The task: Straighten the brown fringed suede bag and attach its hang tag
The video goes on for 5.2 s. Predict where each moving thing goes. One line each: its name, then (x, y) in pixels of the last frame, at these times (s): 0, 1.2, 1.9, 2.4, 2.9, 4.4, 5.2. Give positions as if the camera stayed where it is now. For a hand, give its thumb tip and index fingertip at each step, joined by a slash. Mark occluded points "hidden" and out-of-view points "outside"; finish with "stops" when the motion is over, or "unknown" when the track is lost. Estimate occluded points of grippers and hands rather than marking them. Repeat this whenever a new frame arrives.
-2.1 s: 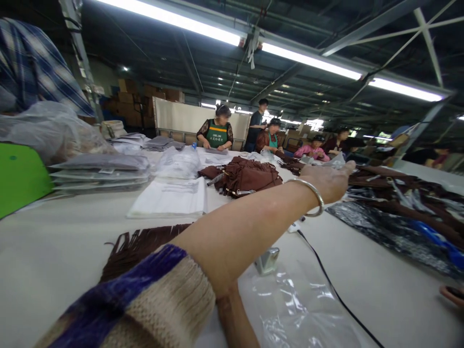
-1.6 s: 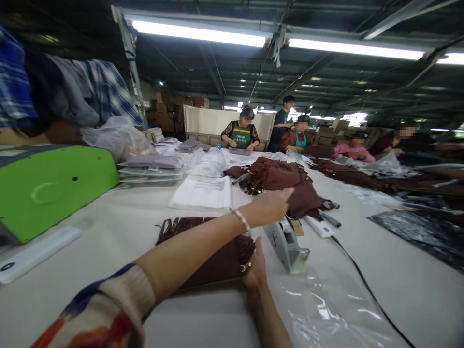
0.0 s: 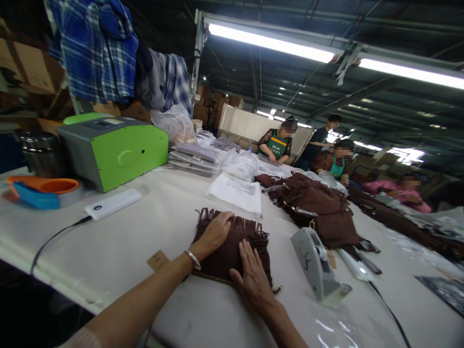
brown fringed suede bag: (231, 251) (228, 262) (234, 265) (233, 263) (233, 265) (232, 264) (228, 258)
left hand: (227, 222)/(234, 215) (206, 228)/(212, 226) (224, 234)/(228, 238) (256, 244)/(256, 240) (253, 239)/(254, 238) (252, 244)/(251, 243) (204, 230)/(207, 227)
right hand: (232, 270)/(239, 244) (225, 288)/(234, 255) (263, 247)/(257, 237) (272, 233)/(269, 225) (275, 248)/(273, 248) (277, 250)/(276, 243) (235, 259)/(241, 240)

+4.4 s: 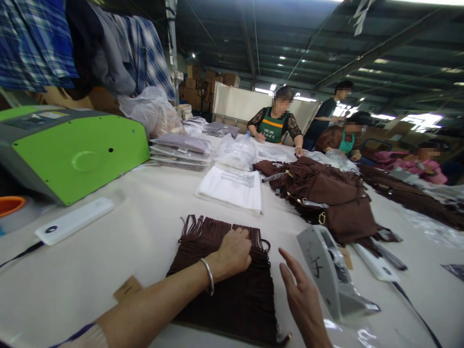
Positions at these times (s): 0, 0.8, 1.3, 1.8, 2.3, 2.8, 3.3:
brown fringed suede bag: (225, 282) (219, 275) (221, 260) (225, 244) (222, 261) (219, 277) (222, 272)
left hand: (249, 254)/(247, 252) (188, 244)/(192, 238) (199, 243)/(207, 246) (204, 241)/(214, 232) (214, 265)/(218, 241) (189, 229)/(190, 219) (194, 218)/(194, 216)
right hand: (280, 264)/(278, 250) (229, 274)/(236, 248) (226, 269)/(233, 245) (228, 260)/(237, 237) (221, 272)/(231, 244) (270, 240)/(271, 241) (262, 235)/(260, 236)

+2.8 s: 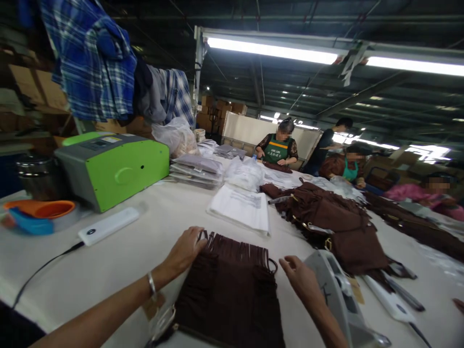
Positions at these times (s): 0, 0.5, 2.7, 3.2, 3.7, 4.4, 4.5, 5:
brown fringed suede bag: (231, 295) (233, 294) (236, 292) (229, 299) (227, 303) (236, 314) (238, 314) (233, 315)
left hand: (205, 243)/(205, 234) (209, 233)/(208, 232) (207, 335)/(226, 292) (229, 247)/(234, 237) (229, 261)/(230, 257) (250, 307)/(255, 269) (253, 320)/(257, 277) (243, 320)/(252, 290)
right hand: (279, 262)/(280, 264) (271, 258)/(269, 259) unknown

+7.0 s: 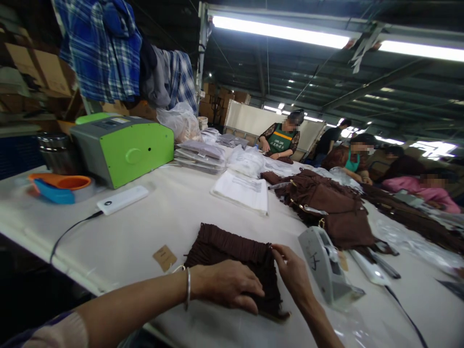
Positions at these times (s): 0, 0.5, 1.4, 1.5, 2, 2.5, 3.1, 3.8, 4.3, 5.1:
brown cardboard hang tag: (165, 257) (165, 257) (165, 257) (165, 257) (165, 260) (165, 264) (164, 255) (177, 240) (187, 233) (157, 297)
plastic-wrapped bag strap: (135, 329) (135, 329) (135, 329) (135, 329) (135, 329) outside outside (204, 233) (199, 244) (212, 304)
left hand: (260, 317)/(268, 301) (236, 292)/(244, 285) (208, 213)/(214, 209) (210, 225)/(213, 216) (196, 265)/(203, 241) (158, 267)/(170, 252) (157, 265)/(164, 250) (174, 244)/(179, 236) (186, 232)/(187, 230) (152, 293)/(153, 296)
right hand: (275, 250)/(270, 247) (269, 247)/(268, 240) (269, 240)/(270, 233) (260, 245)/(265, 231) (242, 271)/(248, 246) (171, 282)/(170, 287) outside (208, 234)/(214, 219) (211, 232)/(201, 232) (215, 306)/(209, 303)

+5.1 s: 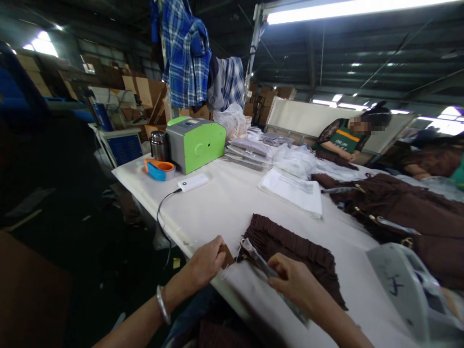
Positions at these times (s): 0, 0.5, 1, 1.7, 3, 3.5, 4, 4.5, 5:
brown fringed suede bag: (291, 261) (291, 261) (291, 261) (291, 261) (291, 261) (298, 260) (294, 253) (292, 253) (290, 251)
brown cardboard hang tag: (226, 256) (262, 282) (219, 255) (233, 252) (263, 242) (262, 242) (271, 249) (270, 247) (268, 242)
left hand: (223, 252)/(224, 254) (267, 284)/(260, 279) (222, 256)/(227, 252) (227, 257)/(240, 255) (242, 239)/(246, 237) (249, 240)/(252, 242) (261, 239)/(265, 241) (261, 224)/(259, 226) (257, 216)/(257, 220)
right hand: (275, 280)/(269, 275) (283, 278)/(274, 280) (271, 300)/(267, 291) (276, 289)/(271, 285) (294, 275)/(293, 270) (266, 243)/(265, 235) (278, 242)/(277, 247) (279, 242)/(275, 245) (275, 237)/(272, 240)

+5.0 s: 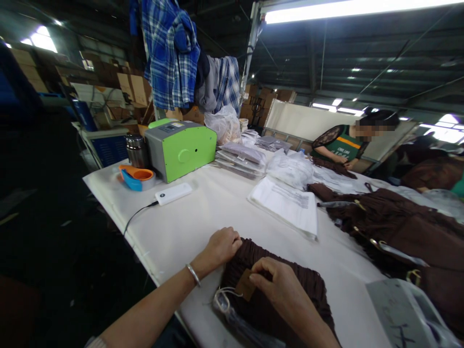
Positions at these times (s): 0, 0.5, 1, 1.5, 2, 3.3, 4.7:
brown fringed suede bag: (274, 295) (276, 295) (276, 291) (282, 299) (281, 298) (274, 292) (264, 267)
brown cardboard hang tag: (246, 284) (245, 282) (245, 279) (246, 266) (248, 265) hidden hidden
left hand: (239, 241)/(240, 245) (250, 240)/(254, 233) (242, 244)/(253, 238) (240, 246)/(247, 241) (250, 276)/(243, 268) (265, 275)/(268, 246) unknown
right hand: (256, 275)/(252, 280) (255, 275)/(252, 279) (254, 270)/(251, 274) (252, 258)/(250, 257) (254, 251)/(250, 249) (298, 274)/(298, 252) (276, 284)/(287, 258)

